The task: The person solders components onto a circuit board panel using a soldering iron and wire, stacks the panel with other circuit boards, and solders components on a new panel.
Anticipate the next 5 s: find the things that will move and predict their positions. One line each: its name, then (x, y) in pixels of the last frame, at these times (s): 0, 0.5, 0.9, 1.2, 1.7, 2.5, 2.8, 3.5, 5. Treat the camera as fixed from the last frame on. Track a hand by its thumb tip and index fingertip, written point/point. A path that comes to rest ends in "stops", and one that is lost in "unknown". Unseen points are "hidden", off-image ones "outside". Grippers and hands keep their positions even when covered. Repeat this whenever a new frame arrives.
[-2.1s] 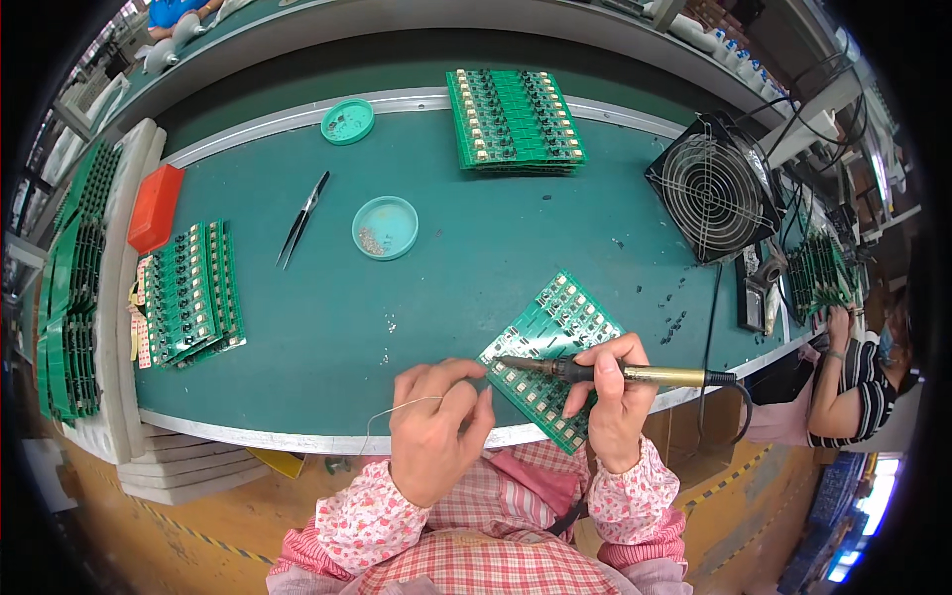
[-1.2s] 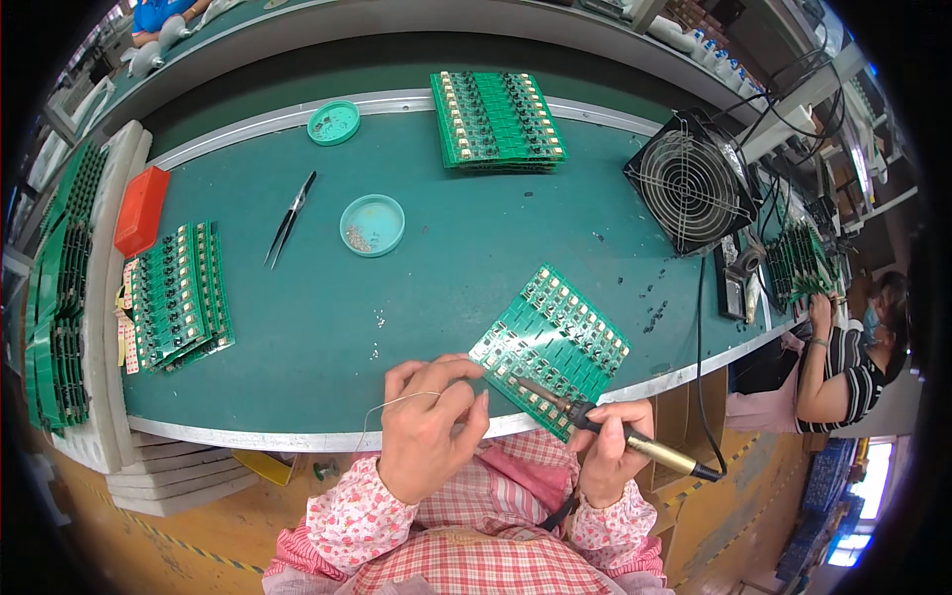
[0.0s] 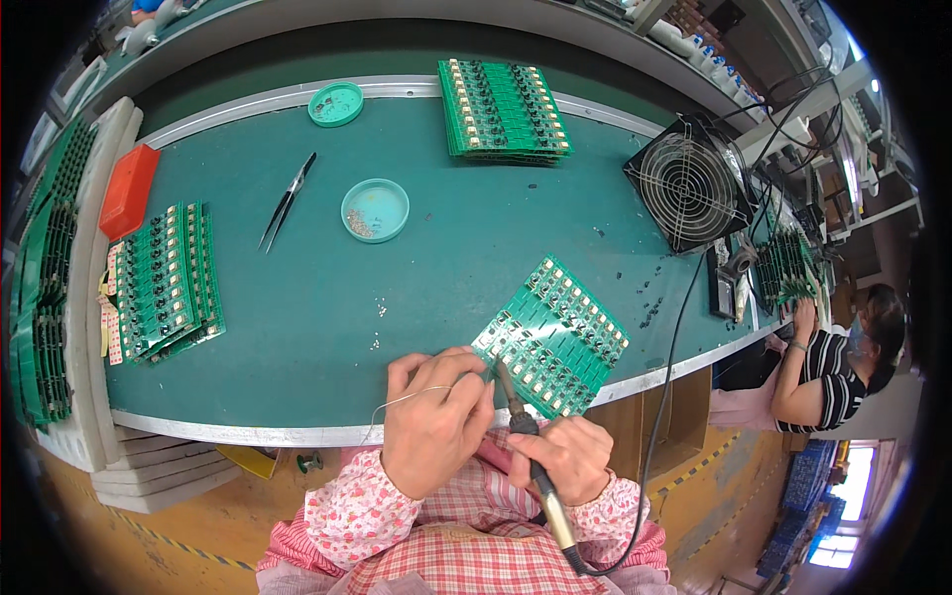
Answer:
soldering iron with gold and black handle: (535, 467) (622, 391) (615, 361) (610, 358) (610, 362) (607, 438) (600, 448) (581, 453) (571, 378)
thin solder wire: (424, 390) (423, 385) (425, 385) (428, 384) (430, 383) (431, 386) (438, 391) (441, 390) (409, 411)
left hand: (483, 390)/(472, 400) (482, 386)/(470, 401) (484, 387)/(472, 399) (485, 385)/(474, 394) (487, 384)/(474, 395) (486, 390)/(474, 399) (494, 399)/(481, 405) (494, 397)/(482, 401) (460, 406)/(453, 400)
right hand: (509, 443)/(517, 432) (617, 374)/(605, 376) (612, 341)/(598, 354) (610, 339)/(595, 353) (609, 342)/(594, 354) (591, 423)/(589, 412) (586, 435)/(583, 425) (561, 445)/(564, 427) (541, 396)/(565, 368)

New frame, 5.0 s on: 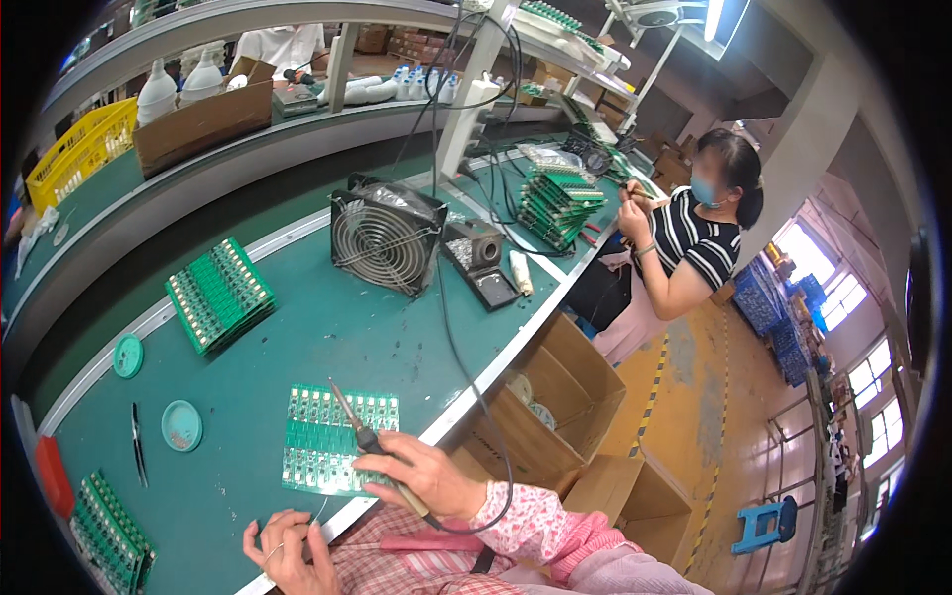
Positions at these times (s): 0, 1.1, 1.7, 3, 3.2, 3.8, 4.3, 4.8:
soldering iron with gold and black handle: (381, 458) (414, 526) (411, 530) (405, 528) (445, 499) (500, 277) (416, 494) (409, 494)
thin solder wire: (283, 547) (309, 533) (309, 532) (300, 528) (303, 528) (283, 531) (318, 531) (292, 549)
left hand: (313, 526)/(308, 525) (328, 509)/(321, 515) (328, 509)/(321, 513) (322, 507)/(315, 513) (326, 506)/(321, 513) (304, 513)/(301, 513) (363, 523)/(358, 522) (336, 539)/(329, 545)
right hand: (373, 484)/(364, 456) (395, 524)/(384, 518) (389, 528)/(376, 524) (382, 521)/(374, 520) (419, 499)/(418, 496) (484, 262)/(486, 255) (407, 511)/(391, 500) (397, 513)/(386, 501)

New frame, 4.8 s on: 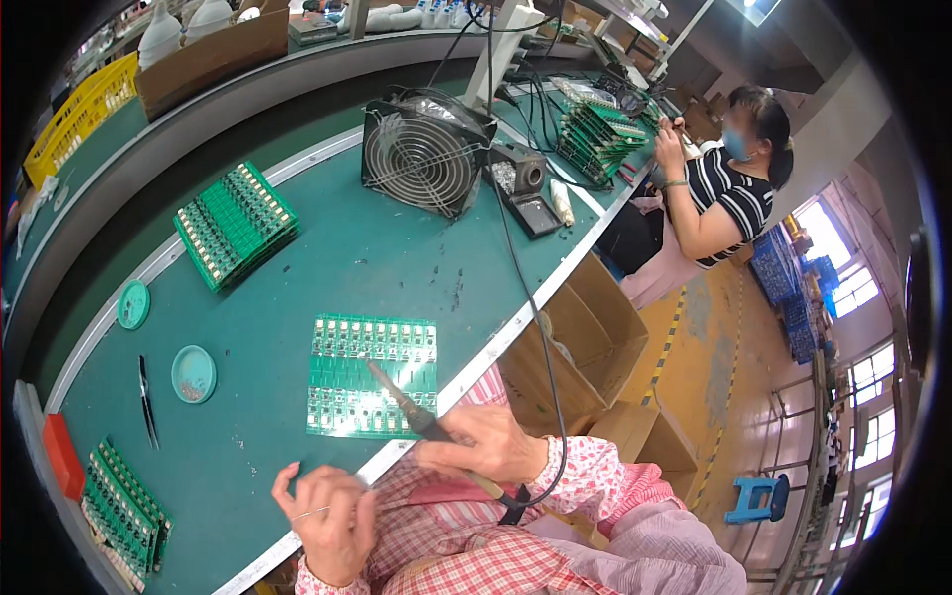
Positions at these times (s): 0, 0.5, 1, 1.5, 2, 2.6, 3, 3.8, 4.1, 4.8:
soldering iron with gold and black handle: (446, 442) (418, 392) (450, 388) (474, 436) (467, 453) (459, 461) (451, 480) (457, 406) (452, 406) (485, 413)
thin solder wire: (318, 510) (298, 516) (337, 502) (337, 500) (349, 500) (351, 496) (350, 497) (340, 493) stops
left hand: (365, 494)/(359, 503) (332, 488)/(336, 494) (367, 475)/(367, 492) (361, 474)/(358, 490) (371, 473)/(368, 485) stops
right hand: (432, 463)/(423, 450) (396, 433)/(395, 385) (419, 430)/(418, 383) (452, 442)/(447, 419) (441, 455)/(444, 442) (431, 462)/(431, 451) (435, 479)/(422, 477) (429, 398)/(439, 400) (421, 400)/(434, 400) (460, 405)/(473, 399)

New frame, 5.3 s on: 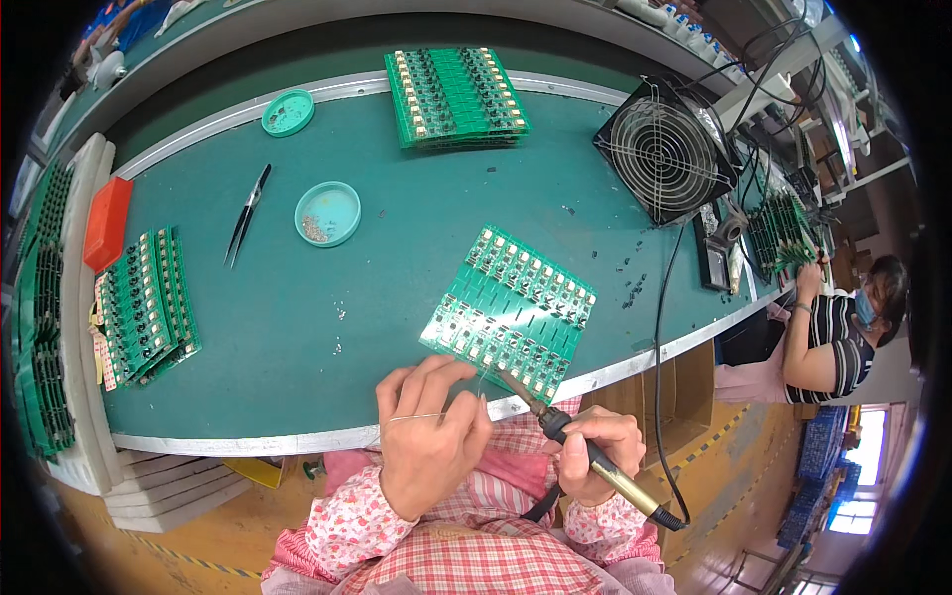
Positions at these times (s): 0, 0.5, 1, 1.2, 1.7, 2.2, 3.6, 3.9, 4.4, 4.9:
soldering iron with gold and black handle: (585, 448) (576, 449) (555, 457) (612, 457) (638, 460) (583, 455) (727, 364) (745, 271) (672, 321) (661, 317)
thin solder wire: (433, 415) (433, 414) (430, 413) (439, 411) (420, 413) (433, 411) (412, 419) (428, 419) hidden hidden
left hand: (474, 406)/(466, 413) (476, 404)/(466, 413) (471, 404)/(463, 413) (480, 405)/(471, 414) (465, 406)/(461, 414) (476, 403)/(468, 412) (459, 401)/(455, 411) (467, 400)/(462, 412) (457, 527)/(445, 505) (458, 457)/(468, 447)
right hand: (558, 435)/(576, 425) (546, 435)/(565, 428) (533, 443)/(540, 438) (579, 445)/(593, 436) (622, 443)/(631, 436) (555, 442)/(571, 434) (713, 343)/(717, 339) (740, 256)/(744, 248) (662, 312)/(668, 298) (656, 311)/(668, 298)

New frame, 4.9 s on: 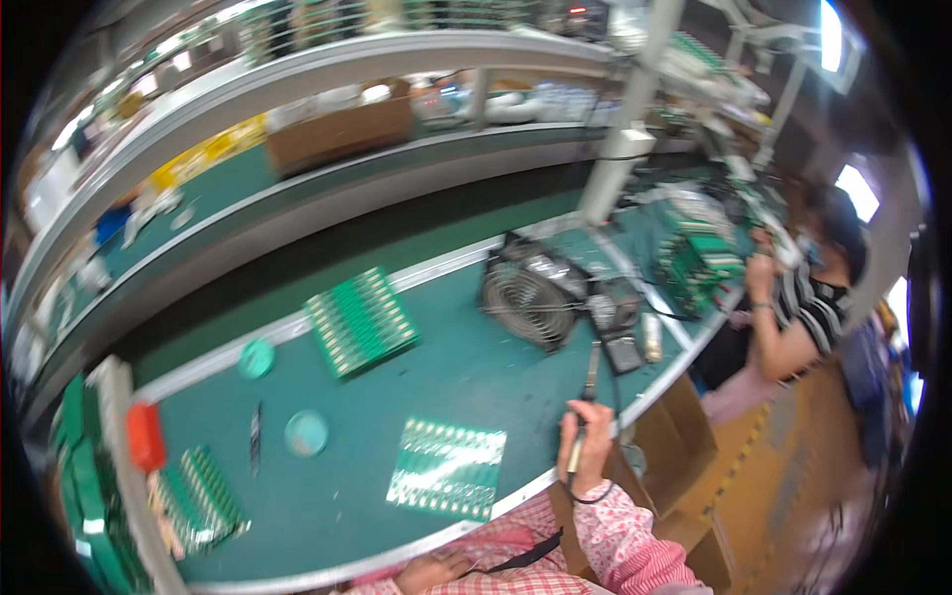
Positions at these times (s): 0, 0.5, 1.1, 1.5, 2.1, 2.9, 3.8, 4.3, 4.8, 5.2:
soldering iron with gold and black handle: (582, 421) (591, 414) (601, 411) (603, 442) (530, 529) (532, 514) (507, 543) (493, 558) (525, 532) (511, 532)
thin solder wire: hidden hidden hidden hidden (443, 562) (405, 543) (414, 541) stops
left hand: (465, 566)/(472, 557) (492, 547)/(502, 540) (480, 554)/(484, 544) (482, 573)/(482, 565) (479, 562)/(467, 563) (433, 529)/(427, 532) stops
right hand: (576, 417)/(581, 404) (578, 414)/(586, 398) (593, 409)/(598, 396) (588, 433)/(586, 422) (507, 545)/(509, 535) (503, 512)/(506, 499) (486, 535)/(488, 529) (475, 546)/(471, 541) (498, 529)/(505, 522) (486, 529)/(492, 523)

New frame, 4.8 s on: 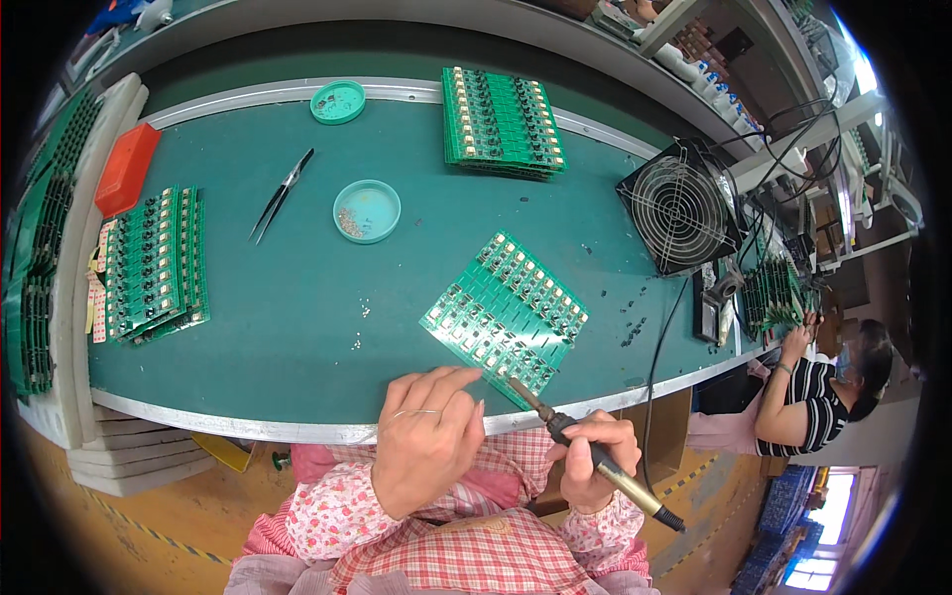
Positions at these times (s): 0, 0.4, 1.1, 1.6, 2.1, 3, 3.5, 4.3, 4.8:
soldering iron with gold and black handle: (592, 452) (576, 448) (594, 447) (609, 381) (604, 360) (741, 376) (741, 337) (607, 434) (581, 460)
thin solder wire: (431, 411) (433, 408) (430, 401) (429, 395) (430, 391) (420, 400) (420, 401) (429, 429) (432, 421)
left hand: (473, 410)/(467, 409) (476, 405)/(468, 405) (472, 402)/(466, 402) (473, 397)/(464, 404) (476, 393)/(468, 398) (470, 402)/(463, 406) (459, 394)/(458, 401) (481, 430)/(471, 439) (478, 423)/(464, 436)
right hand: (560, 438)/(573, 433) (545, 433)/(556, 428) (561, 425)/(564, 425) (602, 362)/(593, 369) (597, 342)/(590, 355) (747, 360)/(738, 354) (729, 318)/(733, 310) (568, 429)/(584, 410) (562, 449)/(574, 441)

